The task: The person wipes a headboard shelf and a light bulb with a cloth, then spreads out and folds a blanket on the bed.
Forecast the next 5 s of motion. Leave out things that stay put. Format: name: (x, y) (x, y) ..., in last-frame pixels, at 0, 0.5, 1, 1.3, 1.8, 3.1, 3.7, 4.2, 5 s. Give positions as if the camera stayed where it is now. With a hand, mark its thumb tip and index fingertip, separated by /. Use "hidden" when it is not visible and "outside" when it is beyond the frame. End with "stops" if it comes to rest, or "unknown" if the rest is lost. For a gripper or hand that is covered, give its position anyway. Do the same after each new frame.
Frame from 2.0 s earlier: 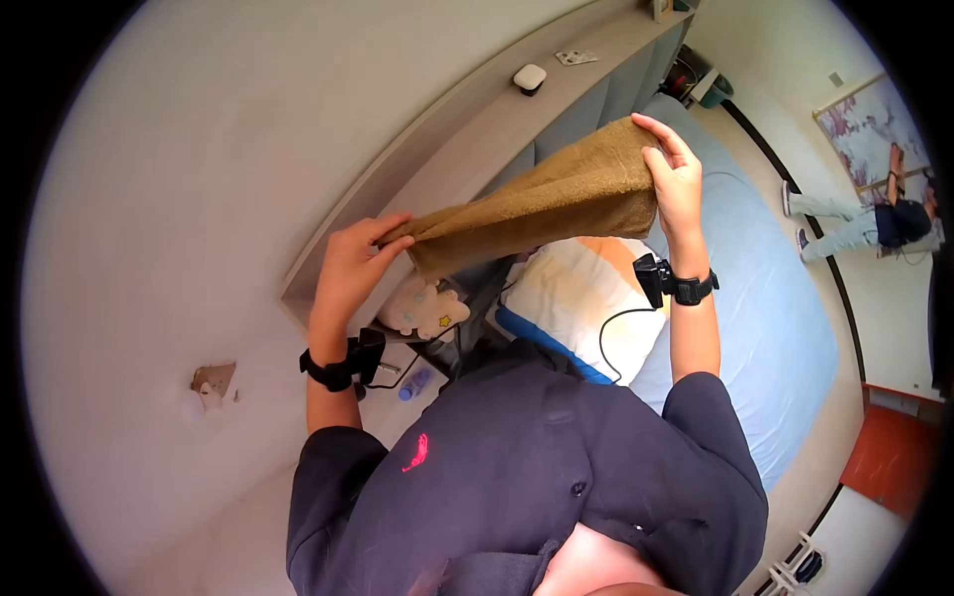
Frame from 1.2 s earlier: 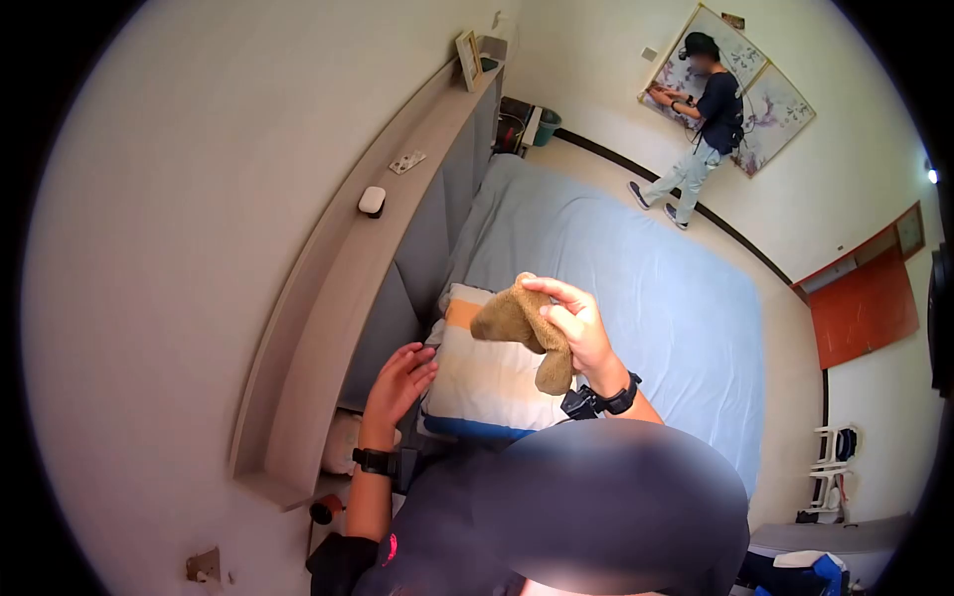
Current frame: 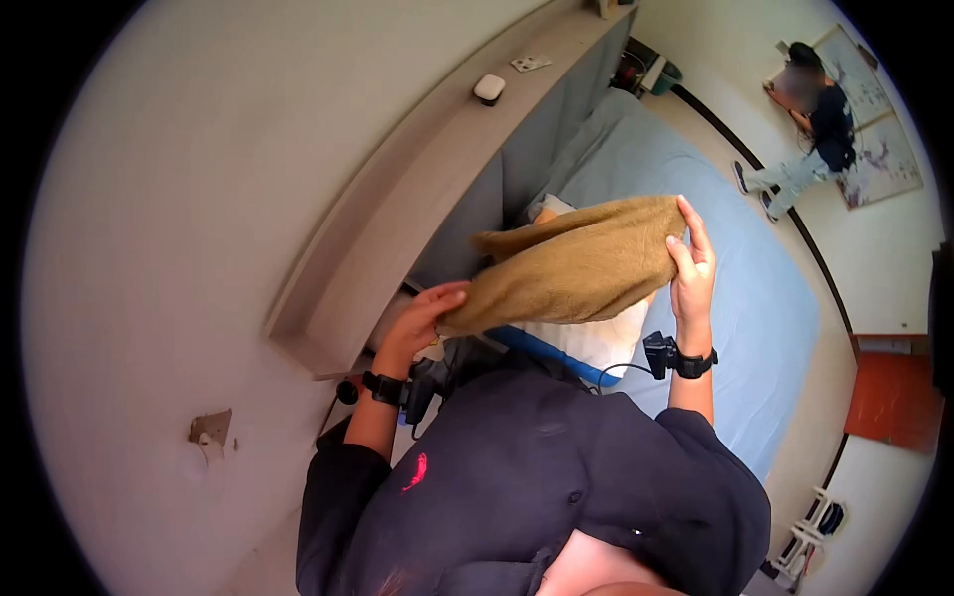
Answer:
brown cloth: (574, 268) (576, 267) (552, 262) (491, 236) (423, 215) (414, 226) (423, 212) stops
white earbud case: (489, 86) (489, 86) (489, 86) (489, 86) (489, 86) (489, 86) (495, 88) (502, 82) (560, 93)
left hand: (460, 295)/(460, 269) (439, 282)/(468, 280) (435, 263)/(445, 255) (406, 298)/(398, 283) (428, 260)/(396, 236) (410, 279)/(377, 247) (411, 281)/(380, 249) stops
right hand: (669, 242)/(674, 203) (682, 258)/(687, 209) (682, 258)/(690, 219) (612, 154)/(610, 124) (426, 192)/(444, 151) (417, 187)/(406, 167) (487, 103)/(502, 77) (496, 91)/(508, 74) (579, 76)/(551, 82)

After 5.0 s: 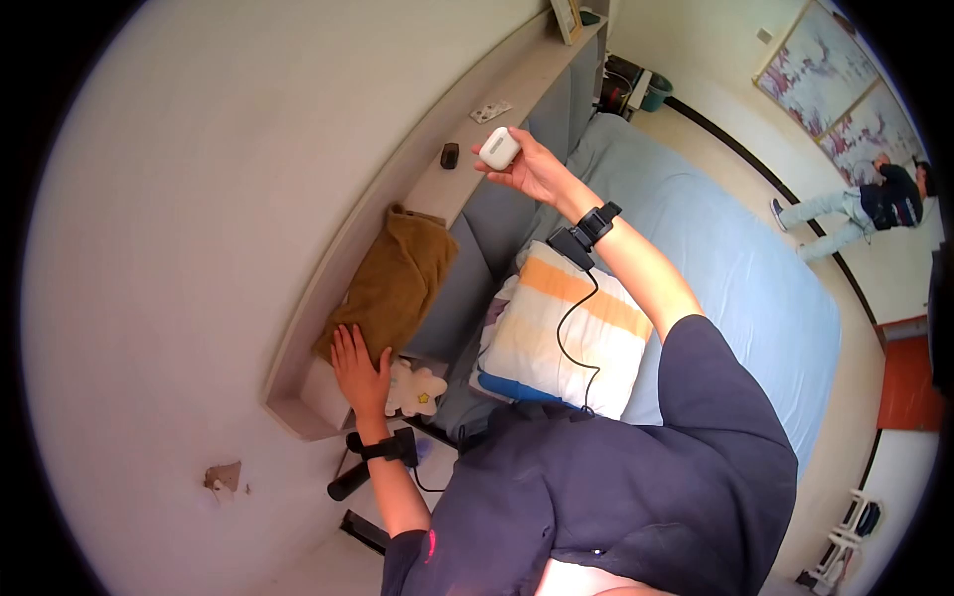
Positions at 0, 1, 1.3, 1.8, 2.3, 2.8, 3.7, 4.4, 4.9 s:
white earbud case: (499, 148) (440, 155) (441, 152) (440, 140) (470, 133) (443, 155) (459, 138) (450, 158) (444, 154)
right hand: (515, 126)/(489, 138) (459, 150)/(431, 151) (466, 156)/(433, 143) (452, 150)/(439, 132) (471, 120)/(453, 117) (444, 162)/(434, 149) (446, 137)/(448, 143) (456, 171)/(437, 152) (453, 164)/(433, 147)

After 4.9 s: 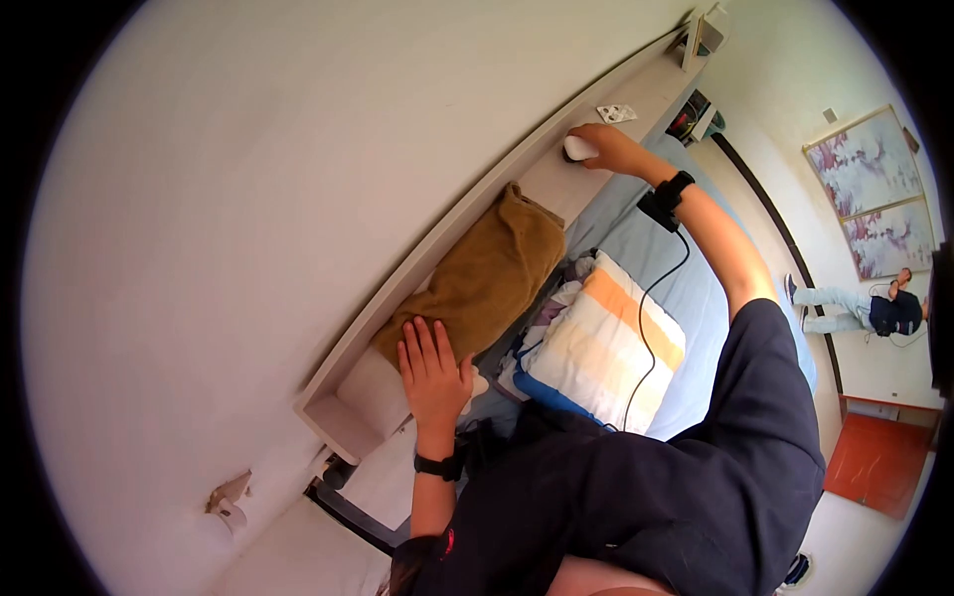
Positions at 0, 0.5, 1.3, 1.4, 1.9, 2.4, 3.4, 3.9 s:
brown cloth: (484, 271) (484, 271) (484, 271) (484, 271) (460, 290) (426, 350) (459, 449) (480, 381)
right hand: (587, 163)/(570, 135) (581, 165)/(565, 135) (578, 224)/(581, 183) (528, 293)/(525, 246) (481, 324)/(486, 283) (435, 406)/(431, 392) (464, 450)/(465, 437) (542, 381)/(521, 377)

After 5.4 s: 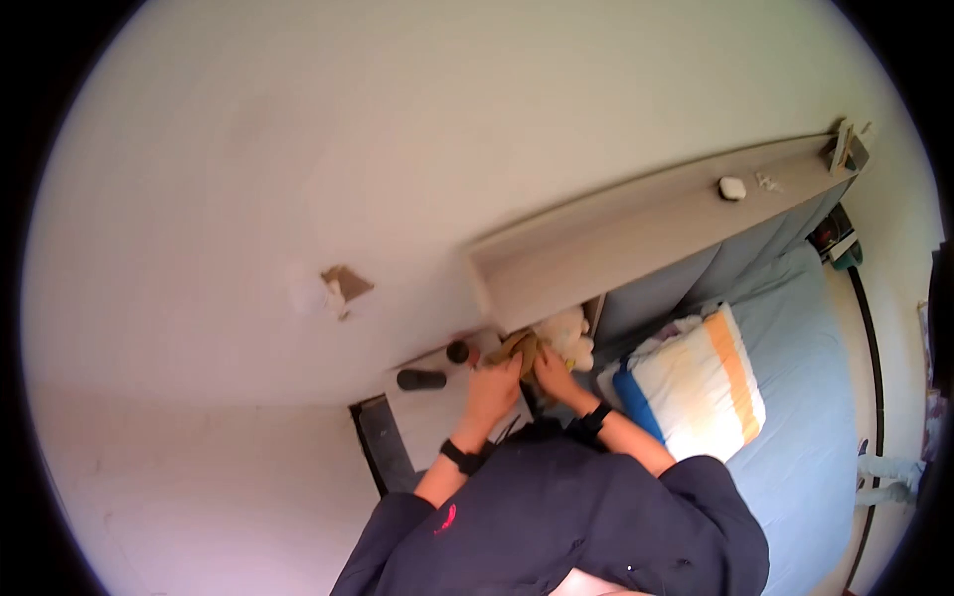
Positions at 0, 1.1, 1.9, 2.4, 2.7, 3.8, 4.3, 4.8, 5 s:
brown cloth: (519, 352) (430, 291) (491, 314) (408, 349) (314, 315) (316, 327) (471, 386) (607, 246) (630, 238)
left hand: (511, 379)/(517, 356) (463, 314)/(461, 292) (487, 351)/(499, 324) (432, 360)/(426, 337) (324, 332)/(316, 326) (343, 324)/(334, 312) (453, 387)/(461, 372) (401, 538)/(346, 532) (360, 567)/(310, 567)
right hand: (533, 351)/(531, 343) (463, 291)/(478, 260) (590, 317)/(576, 283) (487, 346)/(470, 309) (363, 312)/(333, 286) (387, 333)/(364, 295) (564, 382)/(547, 365) (619, 290)/(603, 266) (643, 273)/(628, 254)

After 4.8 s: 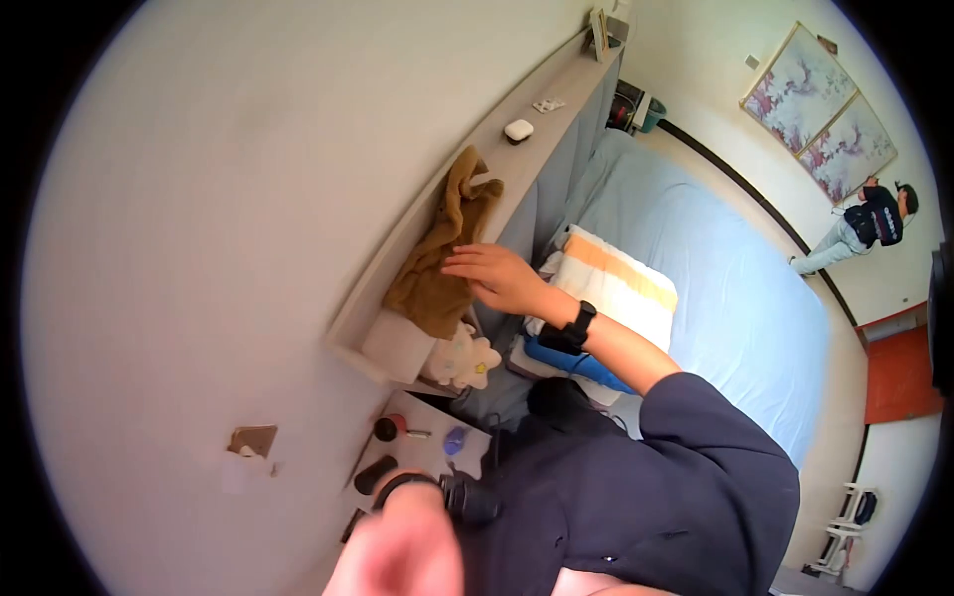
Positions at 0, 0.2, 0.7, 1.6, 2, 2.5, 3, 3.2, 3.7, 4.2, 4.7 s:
brown cloth: (444, 250) (460, 227) (537, 128) (466, 228) (453, 261) stops
striped blanket: (604, 305) (604, 305) (604, 305) (604, 305) (604, 305) (598, 312) (611, 322) (644, 340) (621, 366) (660, 382) (660, 382)
left hand: outside outside (660, 230)/(659, 213) (491, 250)/(483, 220) (528, 295)/(531, 279) (556, 333)/(550, 338) (584, 304)/(576, 292) (672, 272)/(670, 260) (584, 392)/(573, 387) (501, 401)/(496, 402) (626, 393)/(624, 391)
right hand: (477, 280)/(450, 270) (487, 251)/(464, 245) (521, 128)/(530, 108) (474, 229)/(473, 198) (633, 346)/(648, 329) (646, 359)/(641, 358) (677, 372)/(668, 367) (720, 407)/(712, 396) (618, 425)/(620, 418) (755, 500)/(756, 493) (645, 511)/(638, 513)

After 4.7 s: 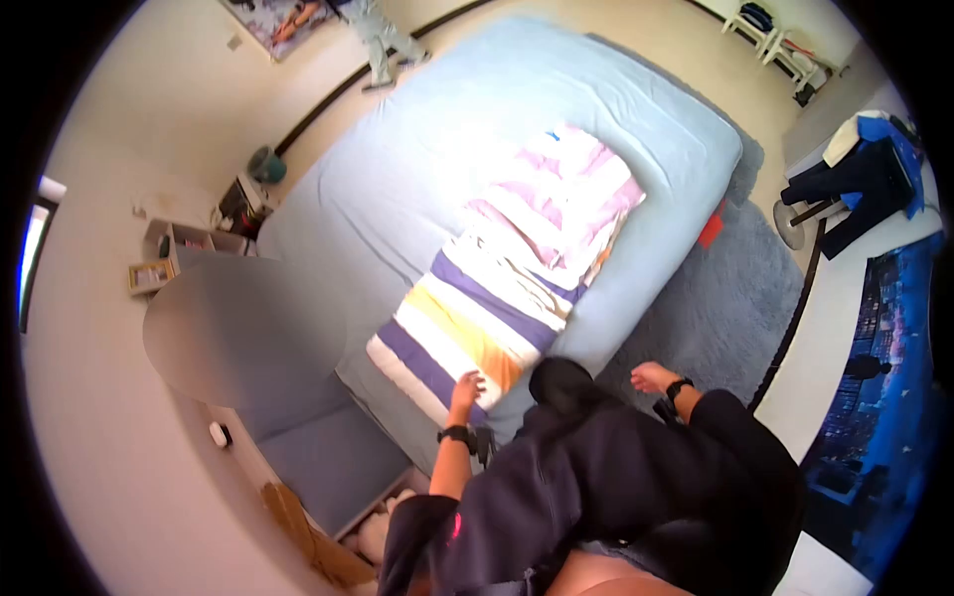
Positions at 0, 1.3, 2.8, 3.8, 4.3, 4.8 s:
striped blanket: (507, 271) (565, 200) (501, 277) (581, 255) (544, 194) (575, 35)
left hand: (477, 378)/(478, 370) (577, 299)/(570, 300) (420, 396)/(394, 395) (546, 387)/(538, 386) (408, 219)/(397, 203) (538, 136)/(549, 107)
right hand: (632, 371)/(632, 376) (712, 119)/(705, 118) (534, 183)/(512, 173) (684, 264)/(690, 280) (650, 100)/(642, 94) (759, 47)/(748, 39)

